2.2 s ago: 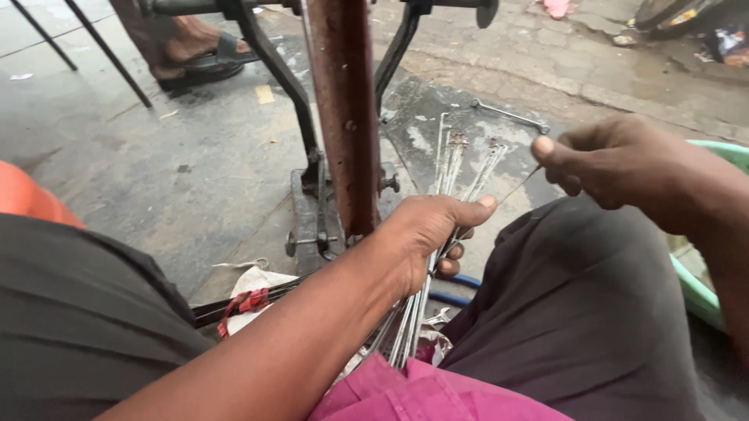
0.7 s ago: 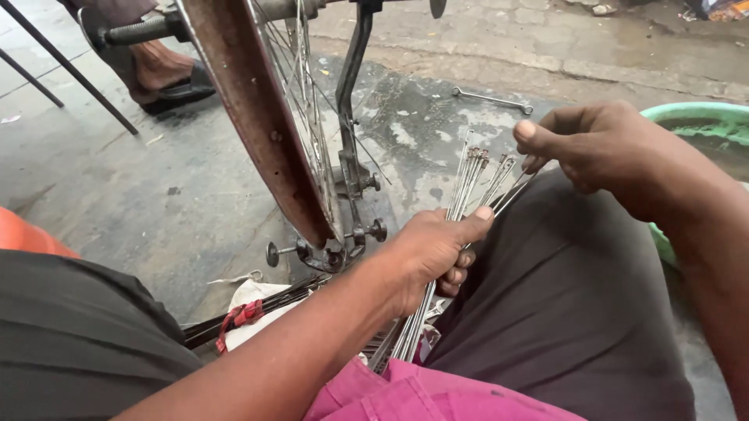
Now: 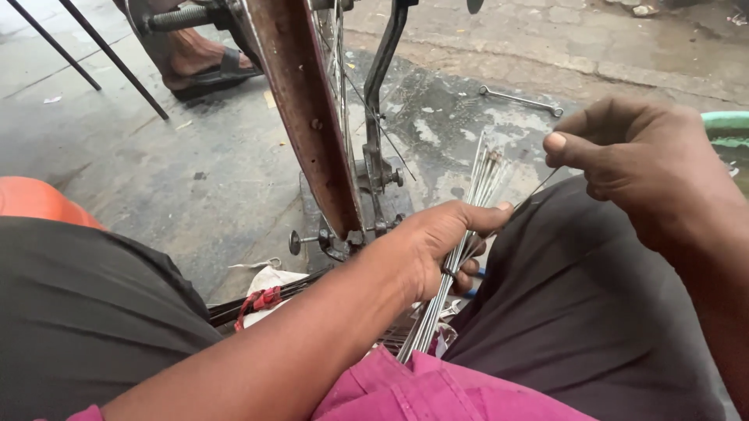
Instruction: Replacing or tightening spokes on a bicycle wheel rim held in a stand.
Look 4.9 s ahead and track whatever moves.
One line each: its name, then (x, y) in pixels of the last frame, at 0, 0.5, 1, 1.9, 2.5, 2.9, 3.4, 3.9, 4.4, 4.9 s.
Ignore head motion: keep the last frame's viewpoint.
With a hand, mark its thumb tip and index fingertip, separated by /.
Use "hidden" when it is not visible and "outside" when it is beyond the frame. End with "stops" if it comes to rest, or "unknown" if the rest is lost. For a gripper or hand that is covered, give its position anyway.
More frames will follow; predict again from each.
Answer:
tied bundle of silver spokes: (453, 257) (443, 251) (445, 255) (458, 239) stops
bicycle wheel with rusty rim: (314, 105) (314, 105) (314, 105) (314, 105) (332, 136) (334, 148) (326, 154) stops
left hand: (510, 208)/(492, 231) (506, 214)/(485, 231) (507, 217)/(488, 235) (309, 210)/(315, 225) (363, 188)/(357, 183) (359, 198)/(361, 204) (354, 203)/(359, 205) (355, 203)/(363, 207) (359, 201)/(365, 208) (354, 205)/(363, 207)
right hand: (552, 137)/(556, 143) (570, 155)/(574, 180) (601, 153)/(605, 159) (394, 181)/(395, 179) (384, 203)/(375, 213) (379, 266)/(371, 256) (360, 250)/(377, 255) stops

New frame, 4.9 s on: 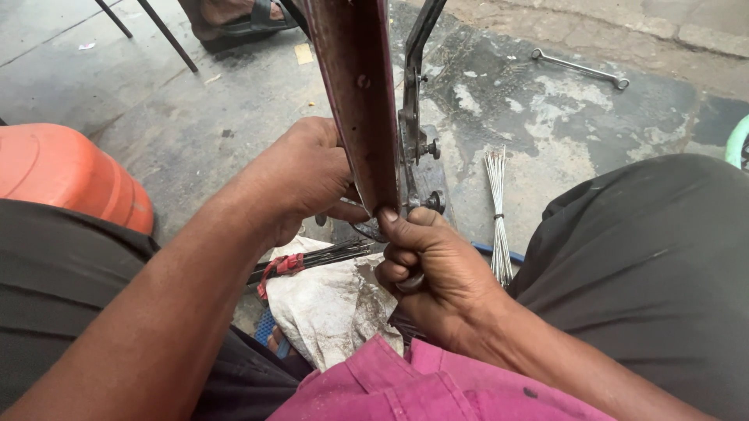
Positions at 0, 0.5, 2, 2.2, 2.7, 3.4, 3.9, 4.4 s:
bicycle wheel with rusty rim: (362, 96) (362, 94) (382, 76) (390, 81) (392, 91) (390, 89) (382, 103) (375, 107)
left hand: (384, 166)/(393, 169) (392, 170)/(392, 173) (385, 53)/(394, 29) (369, 36)/(355, 32) outside/(343, 12) (321, 26)/(330, 40) (386, 160)/(383, 160) (394, 170)/(394, 164)
right hand: (387, 211)/(405, 221) (389, 215)/(407, 216) (407, 183)/(385, 176) (403, 192)/(378, 187) (420, 215)/(393, 216) (410, 211)/(382, 210) (426, 223)/(419, 216) (391, 226)/(395, 222)

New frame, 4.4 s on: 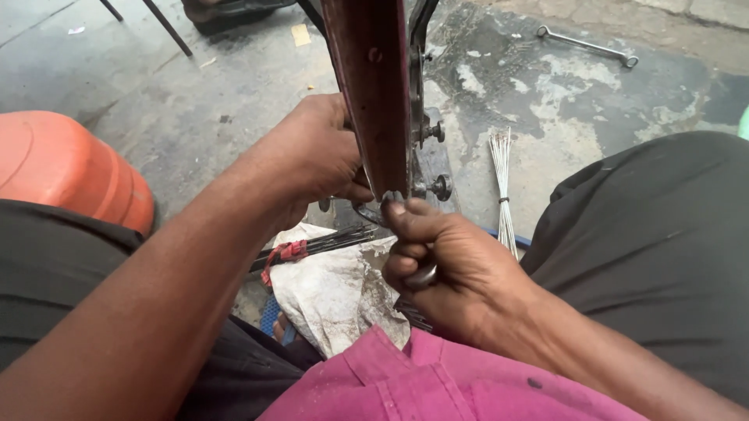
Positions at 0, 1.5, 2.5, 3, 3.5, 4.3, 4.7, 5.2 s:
round metal spoke wrench: (419, 274) hidden hidden hidden hidden hidden (494, 242) (478, 197)
bicycle wheel with rusty rim: (377, 84) (380, 86) (402, 75) (406, 72) (411, 72) (387, 81) (389, 85) (384, 64)
left hand: (398, 152)/(398, 146) (386, 155)/(395, 152) (385, 180)/(399, 180) (395, 193)/(406, 192) (405, 176)/(415, 180) (396, 183)/(401, 181) (391, 178)/(397, 181) (386, 176)/(401, 173)
right hand: (395, 211)/(399, 207) (384, 202)/(397, 197) (393, 202)/(402, 198) (393, 207)/(406, 201) (392, 201)/(408, 194) (392, 201)/(406, 192) (460, 201)/(469, 198) (484, 196)/(474, 172)

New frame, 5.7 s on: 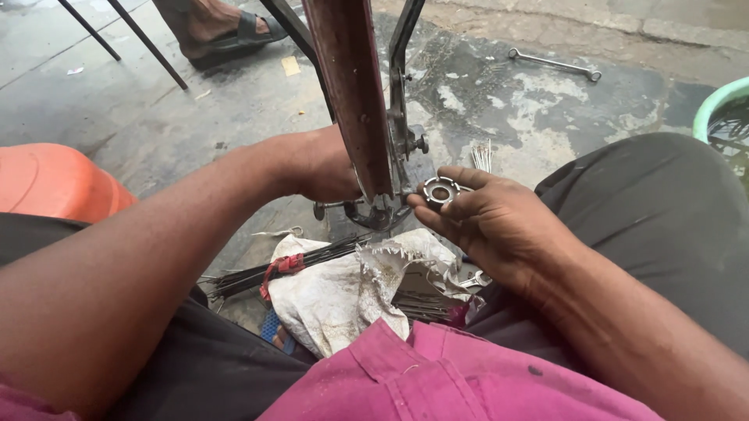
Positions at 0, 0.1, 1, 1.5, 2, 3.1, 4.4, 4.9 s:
round metal spoke wrench: (440, 192) (440, 193) (433, 191) (431, 192) hidden (417, 235) (428, 231) (427, 234)
bicycle wheel with rusty rim: (356, 90) (356, 92) (356, 98) (355, 98) (346, 93) (338, 104) (370, 88) (401, 101)
left hand: (384, 188)/(394, 184) (384, 190)/(388, 185) (387, 192)/(393, 182) (388, 193)/(389, 190) (373, 169)/(375, 140) (377, 170)/(376, 167) (364, 187)/(378, 189) (394, 201)/(396, 201)
right hand: (448, 209)/(441, 174) (446, 207)/(439, 175) (440, 204)/(435, 172) (438, 204)/(431, 173) (389, 229)/(392, 229) (406, 201)/(400, 209) (421, 200)/(409, 204) (416, 204)/(398, 202)

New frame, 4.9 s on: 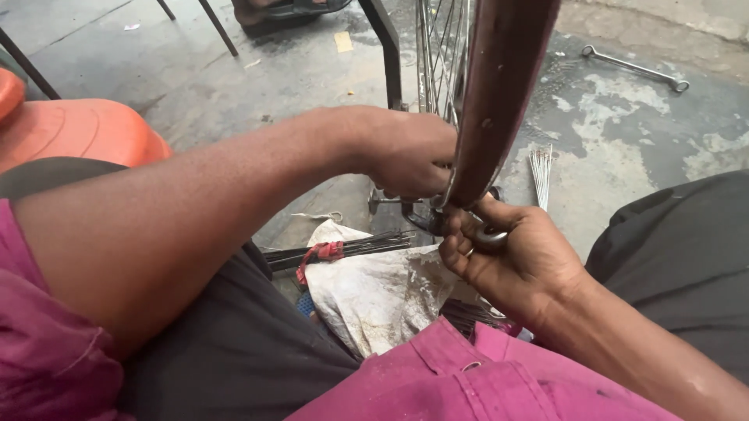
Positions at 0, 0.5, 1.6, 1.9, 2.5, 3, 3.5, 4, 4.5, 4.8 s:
round metal spoke wrench: (488, 235) (487, 231) (487, 231) (481, 233) hidden hidden hidden hidden (560, 223) (640, 174)
bicycle wheel with rusty rim: (482, 91) (479, 89) (459, 84) (457, 81) (431, 84) (434, 83) (436, 73) (437, 76) (445, 73) (435, 83)
left hand: (460, 197)/(459, 197) (461, 193)/(458, 194) (442, 182)/(455, 186) (435, 174)/(450, 180) (435, 170)/(443, 159) (436, 168)/(429, 150) (443, 147)/(443, 141) (443, 166)/(440, 146) (447, 170)/(441, 149) (434, 156)/(444, 146)
right hand: (480, 203)/(460, 198) (477, 203)/(458, 197) (482, 189)/(459, 197) (476, 199)/(468, 207) (433, 203)/(434, 197) (436, 212)/(445, 200) (436, 211)/(451, 205) (524, 179)/(516, 162) (553, 163)/(547, 148) (613, 132)/(621, 122)

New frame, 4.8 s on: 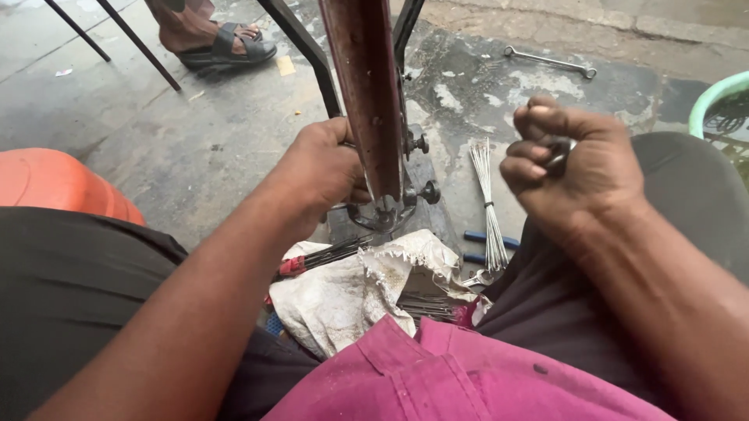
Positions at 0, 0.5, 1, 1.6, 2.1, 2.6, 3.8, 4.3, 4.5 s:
bicycle wheel with rusty rim: (369, 94) (367, 102) (367, 104) (376, 102) (376, 99) (373, 100) (403, 83) (419, 72) (417, 69)
left hand: (378, 161)/(386, 151) (381, 177)/(383, 147) (385, 172)/(378, 151) (385, 172)/(377, 146) (385, 173)/(373, 148) (380, 172)/(381, 151) (393, 191)/(404, 195) (390, 200)/(388, 202) (383, 208)/(388, 208)
right hand: (530, 121)/(535, 112) (396, 224)/(390, 212) (386, 209)/(402, 214) (387, 212)/(396, 209) (385, 211)/(395, 210) (382, 211)/(397, 200) (381, 113)/(371, 106) (360, 106)/(360, 96) (360, 104)/(362, 100)

